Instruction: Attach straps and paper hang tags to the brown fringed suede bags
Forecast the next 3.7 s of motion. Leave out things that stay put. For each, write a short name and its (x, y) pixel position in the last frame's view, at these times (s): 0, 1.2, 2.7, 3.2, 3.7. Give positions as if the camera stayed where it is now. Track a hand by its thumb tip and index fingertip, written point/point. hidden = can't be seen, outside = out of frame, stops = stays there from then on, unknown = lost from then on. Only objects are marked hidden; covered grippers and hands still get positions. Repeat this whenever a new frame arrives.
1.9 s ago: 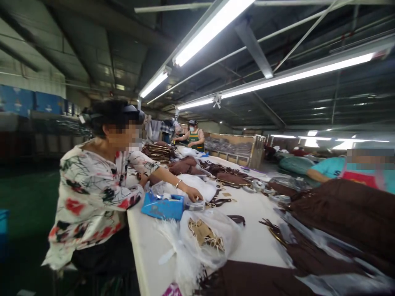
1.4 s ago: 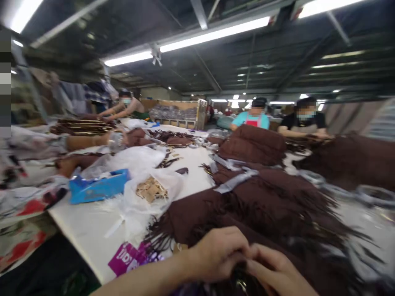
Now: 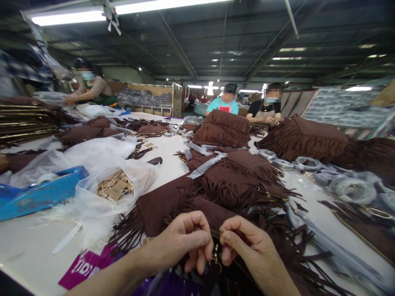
brown fringed suede bag: (231, 238) (232, 240) (254, 273) (249, 264) (246, 261)
left hand: (213, 241)/(209, 240) (211, 245)/(214, 231) (203, 255)/(219, 256) (215, 245)/(222, 257) (166, 246)/(180, 249)
right hand: (220, 230)/(220, 240) (209, 234)/(210, 246) unknown

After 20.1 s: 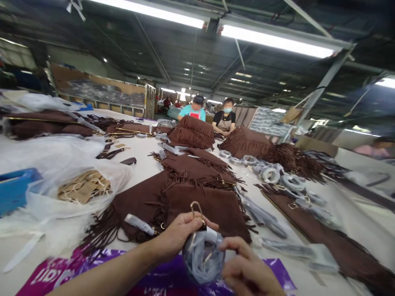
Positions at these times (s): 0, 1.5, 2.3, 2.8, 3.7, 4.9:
coiled plastic-wrapped strap: (204, 255) (198, 278) (234, 282) (234, 289) (251, 285) (248, 287)
left hand: (206, 219)/(214, 229) (202, 246)/(206, 248) (184, 236)/(184, 230) (182, 200)/(181, 209) (224, 221)/(235, 220) (224, 218)/(237, 214)
right hand: (224, 266)/(221, 276) (207, 245)/(201, 226) (251, 244)/(248, 258) (210, 242)/(214, 250) (243, 228)/(243, 237) (244, 235)/(244, 243)

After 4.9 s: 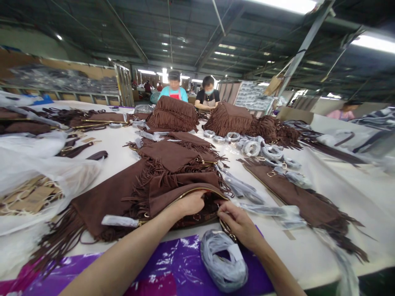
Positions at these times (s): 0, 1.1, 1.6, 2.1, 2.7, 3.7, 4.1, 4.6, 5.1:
brown fringed suede bag: (184, 193) (184, 194) (183, 192) (183, 193) (178, 201) stops
coiled plastic-wrapped strap: (223, 260) (215, 250) (213, 247) (212, 249) (208, 249) (214, 248) stops
right hand: (220, 212)/(221, 219) (215, 207)/(211, 209) (213, 211)/(211, 208) (211, 211)/(211, 210) (223, 193)/(223, 199) (229, 205)/(225, 205) (230, 207)/(226, 209) (226, 210)/(222, 214) (225, 209)/(221, 215)

